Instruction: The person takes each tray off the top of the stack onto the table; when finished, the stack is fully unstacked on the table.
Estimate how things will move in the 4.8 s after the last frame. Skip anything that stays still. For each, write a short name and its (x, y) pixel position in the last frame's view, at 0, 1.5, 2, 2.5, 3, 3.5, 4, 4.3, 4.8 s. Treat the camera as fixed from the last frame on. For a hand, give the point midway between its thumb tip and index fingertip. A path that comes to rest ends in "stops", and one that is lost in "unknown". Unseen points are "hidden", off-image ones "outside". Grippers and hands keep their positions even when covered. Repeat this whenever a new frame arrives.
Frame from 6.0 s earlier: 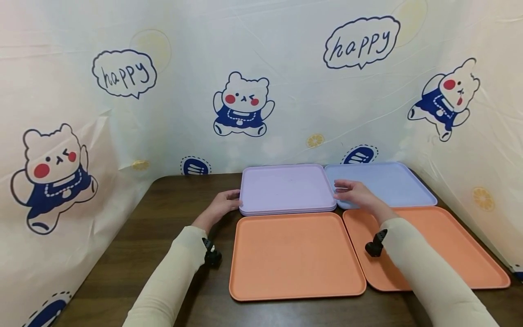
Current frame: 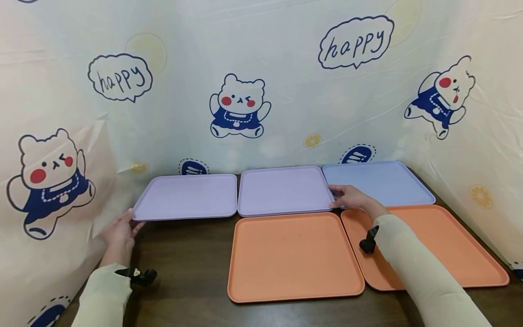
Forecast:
left hand: (125, 210) (138, 218) (136, 215) (161, 200) (200, 194) (226, 195) (233, 198) stops

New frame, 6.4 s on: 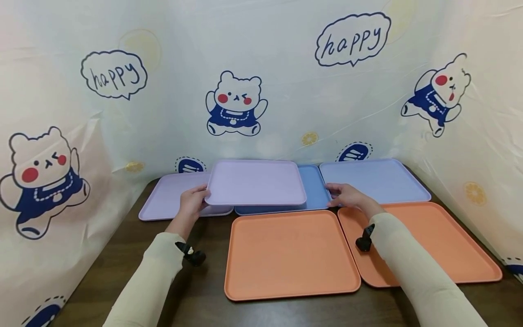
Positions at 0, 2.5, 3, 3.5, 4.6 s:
lavender plastic tray: (256, 183) hidden hidden hidden (166, 257)

